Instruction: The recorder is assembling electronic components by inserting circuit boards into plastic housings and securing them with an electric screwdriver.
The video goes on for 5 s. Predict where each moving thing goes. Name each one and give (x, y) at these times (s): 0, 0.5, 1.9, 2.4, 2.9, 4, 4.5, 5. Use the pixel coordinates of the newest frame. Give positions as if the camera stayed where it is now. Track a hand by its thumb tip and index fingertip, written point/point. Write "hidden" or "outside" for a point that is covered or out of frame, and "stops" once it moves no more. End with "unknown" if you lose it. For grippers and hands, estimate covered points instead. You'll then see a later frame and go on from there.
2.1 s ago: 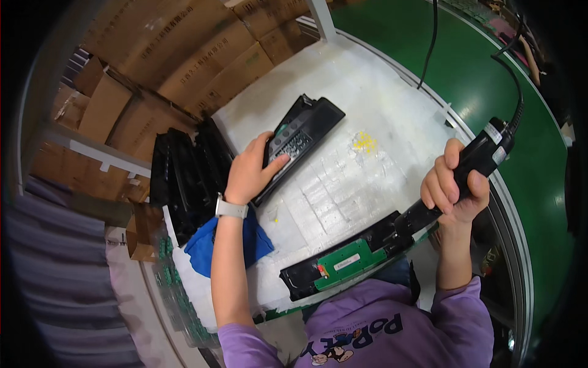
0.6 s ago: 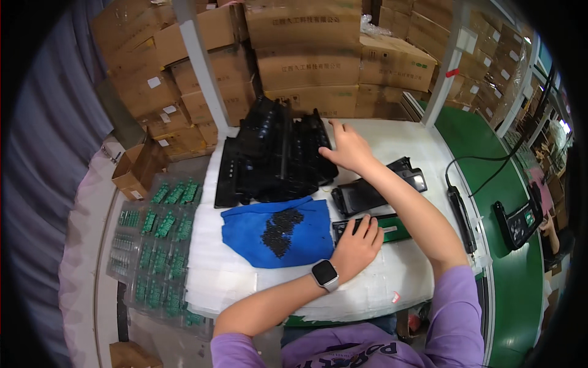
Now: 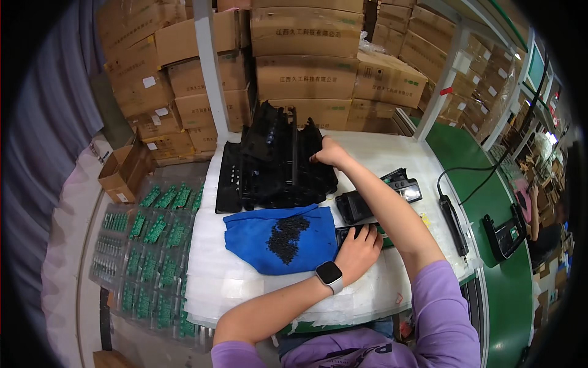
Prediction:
black plastic housing: (317, 156) (343, 143) (378, 263) (384, 260) stops
clear plastic tray: (158, 258) (158, 258) (158, 258) (158, 258) (167, 278) (138, 343) stops
left hand: (373, 248)/(376, 234) (372, 251)/(376, 234) (366, 316)/(373, 304) (190, 292)/(174, 286) (154, 310)/(148, 308) (174, 329)/(160, 318) (203, 264)/(191, 258) (181, 248)/(173, 248)
right hand: (312, 160)/(322, 146) (346, 138)/(353, 126) (402, 247)/(400, 239) (409, 265)/(408, 256) (317, 324)/(310, 320) (295, 322)/(288, 319) (293, 324)/(288, 321) (290, 327)/(282, 323)

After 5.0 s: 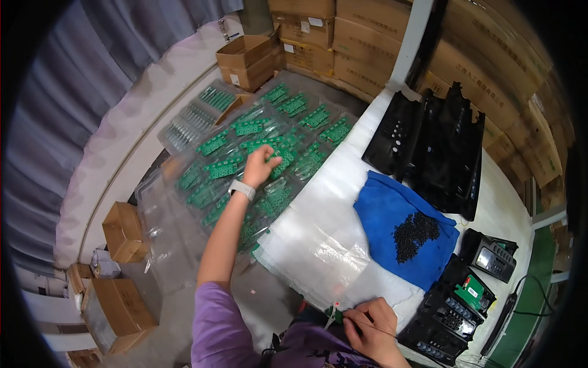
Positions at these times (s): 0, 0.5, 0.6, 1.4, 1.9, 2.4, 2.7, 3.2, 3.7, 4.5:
green circuit board: hidden hidden hidden (414, 318) (460, 323) (450, 310) stops
green circuit board: hidden hidden hidden (405, 290) (450, 271) (435, 275) (433, 274) (437, 276) (451, 333) (428, 344)
left hand: (282, 162)/(273, 157) (282, 173)/(275, 164) (281, 170)/(275, 159) (415, 328)/(421, 292) (466, 285)/(460, 282) (454, 284)/(447, 282) (452, 285)/(449, 277) (453, 288)/(452, 273) (456, 325)/(466, 326) (404, 349)/(428, 334)
right hand: (349, 321)/(348, 314) (347, 321)/(347, 314) (347, 323)/(347, 315) (417, 347)/(430, 338) (462, 343)/(469, 338) (447, 332)/(450, 329) (451, 329)/(455, 322) (448, 326)/(452, 320) (477, 334)/(478, 322) (441, 349)/(447, 340)

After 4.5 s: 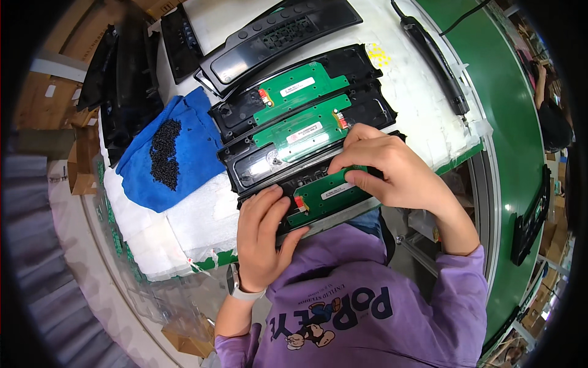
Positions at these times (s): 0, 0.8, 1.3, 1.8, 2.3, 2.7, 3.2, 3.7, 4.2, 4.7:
black electric screwdriver: (435, 64) (435, 64) (430, 57) (452, 54) hidden outside outside outside outside outside
small black screws: hidden (157, 147) (155, 148) (179, 142) hidden hidden hidden hidden (227, 107) (227, 111)
left hand: (304, 228)/(287, 199) (169, 153)/(161, 148) (151, 144)/(156, 142) (172, 127)/(184, 123) (253, 106)/(253, 111) (223, 123)/(227, 114) (235, 128)/(234, 120) (217, 103)/(235, 97) (209, 98)/(231, 101) (222, 104)/(230, 102)
right hand: (357, 183)/(341, 170) (364, 164)/(364, 136) (436, 79)/(448, 61) (447, 61)/(435, 33) unknown

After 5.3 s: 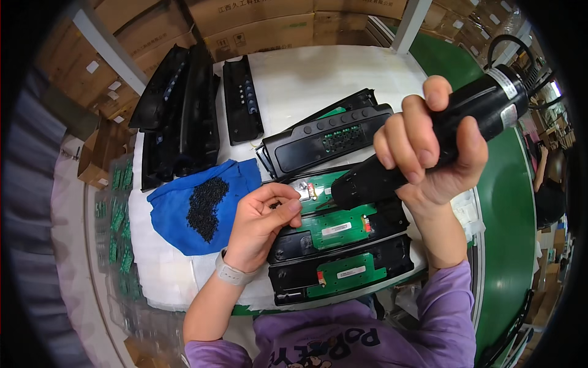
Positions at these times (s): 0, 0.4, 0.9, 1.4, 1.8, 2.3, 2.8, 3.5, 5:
black electric screwdriver: (432, 138) (428, 146) (410, 141) (383, 123) (344, 121) (422, 131) (441, 150) (411, 132) (420, 149)
small black screws: (283, 204) (289, 214) (289, 218) hidden hidden hidden (286, 210) hidden (284, 212)
left hand: (294, 203)/(298, 194) (307, 214)/(310, 206) (311, 219)/(311, 210) (268, 182)/(282, 180) (273, 182)/(285, 185) (280, 189)/(290, 193) (304, 210)/(304, 207) (276, 182)/(290, 181) (308, 211)/(303, 211)
right hand: (480, 126)/(433, 97) (473, 130)/(434, 101) (435, 99)/(405, 94) (337, 140)/(340, 117) (293, 160)/(307, 143) (428, 133)/(391, 109) (477, 151)/(438, 113) (369, 150)/(362, 129) (457, 126)/(424, 103)

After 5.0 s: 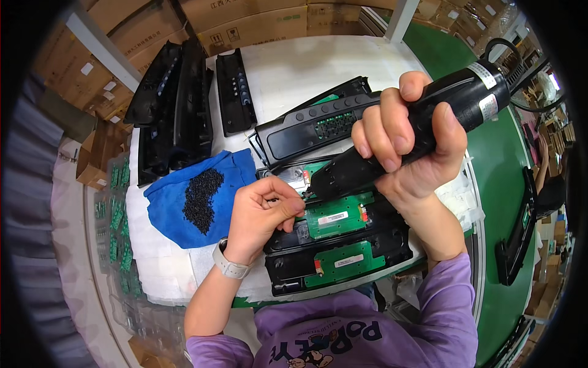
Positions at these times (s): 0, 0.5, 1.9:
left hand: (302, 199)/(297, 199) (275, 176)/(285, 177) (301, 194)/(301, 200)
right hand: (449, 104)/(413, 82) (386, 146)/(365, 118) (458, 108)/(419, 86)

